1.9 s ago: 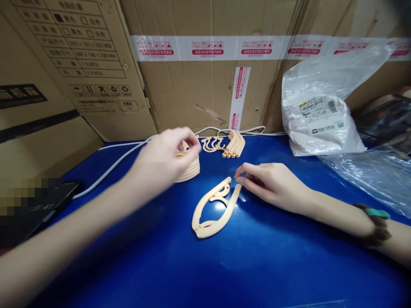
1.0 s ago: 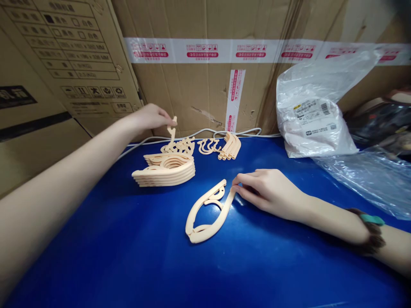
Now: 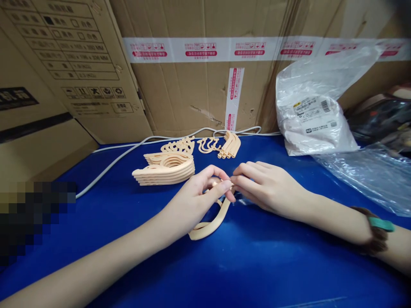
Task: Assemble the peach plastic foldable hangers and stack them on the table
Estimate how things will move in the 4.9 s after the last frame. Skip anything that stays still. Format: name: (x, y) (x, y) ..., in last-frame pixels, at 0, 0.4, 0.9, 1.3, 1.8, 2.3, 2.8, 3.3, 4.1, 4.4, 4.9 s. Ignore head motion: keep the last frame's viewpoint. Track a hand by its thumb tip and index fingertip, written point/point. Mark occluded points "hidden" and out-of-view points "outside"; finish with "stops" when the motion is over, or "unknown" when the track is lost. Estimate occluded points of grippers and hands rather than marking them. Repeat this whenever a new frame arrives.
peach foldable hanger: (211, 216) (211, 216) (212, 205) (211, 205) (212, 202) (218, 195) (213, 197) (210, 192) stops
small peach hanger clip piece: (222, 182) (228, 180) (236, 168) (235, 166) (234, 166) (235, 173) (232, 176) (239, 178) (242, 183) (242, 184) (245, 188)
left hand: (230, 181)/(229, 186) (210, 187)/(201, 204) (201, 192)/(204, 195) (199, 192)/(202, 194) (201, 188)/(202, 194) (221, 199)/(223, 193) (231, 209)/(228, 200) (225, 194)/(224, 198) (225, 195)/(229, 190) (225, 195)/(229, 190) (226, 197)/(229, 194)
right hand: (236, 188)/(234, 187) (242, 177)/(239, 182) (242, 174)/(244, 186) (241, 174)/(245, 185) (242, 177)/(245, 179) (238, 173)/(233, 178) (237, 177)/(233, 182) (241, 177)/(245, 190) (235, 191)/(234, 189) (236, 190)/(234, 186) (238, 192)/(230, 184)

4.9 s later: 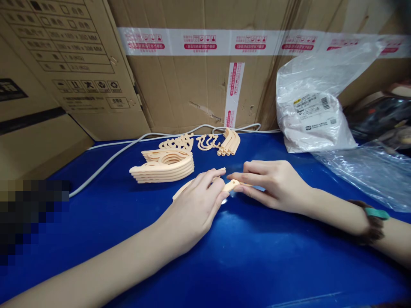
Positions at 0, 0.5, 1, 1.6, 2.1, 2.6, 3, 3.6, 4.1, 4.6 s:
peach foldable hanger: (209, 191) (210, 191) (219, 200) (218, 202) (218, 203) (217, 207) (218, 195) (219, 192) (219, 193) (239, 195)
small peach hanger clip piece: (246, 185) (250, 188) (260, 199) (259, 199) (244, 190) (249, 225) (241, 197) (239, 187) (236, 187) (232, 178)
left hand: (226, 194)/(229, 192) (227, 194)/(226, 197) (232, 200)/(230, 200) (221, 195)/(228, 183) (221, 192)/(227, 181) (220, 184)/(226, 177) (218, 179)/(226, 173) (209, 183)/(225, 173) (215, 188)/(226, 176) (221, 203)/(228, 174)
right hand: (239, 189)/(230, 181) (238, 191)/(231, 185) (241, 216)/(242, 199) (237, 210)/(238, 205) (233, 206)/(244, 198) (239, 240)/(234, 229) (249, 208)/(232, 208) (248, 196)/(236, 194) (248, 194)/(234, 190) (244, 178)/(237, 176)

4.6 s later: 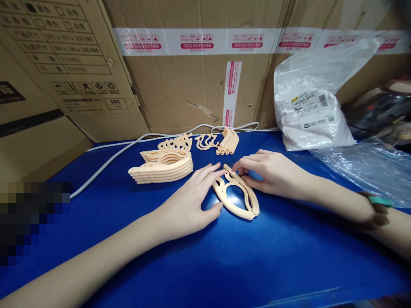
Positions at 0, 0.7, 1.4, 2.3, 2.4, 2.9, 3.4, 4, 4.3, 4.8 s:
peach foldable hanger: (237, 194) (229, 186) (227, 178) (160, 152) (160, 154) (163, 156) stops
left hand: (219, 202)/(226, 173) (227, 207)/(226, 170) (224, 200)/(223, 162) (155, 162)/(156, 138) (158, 164)/(159, 141) (161, 164)/(162, 145) (161, 169)/(163, 145) stops
right hand: (242, 177)/(235, 175) (237, 176)/(250, 183) (238, 173)/(240, 181) (231, 206)/(220, 187) stops

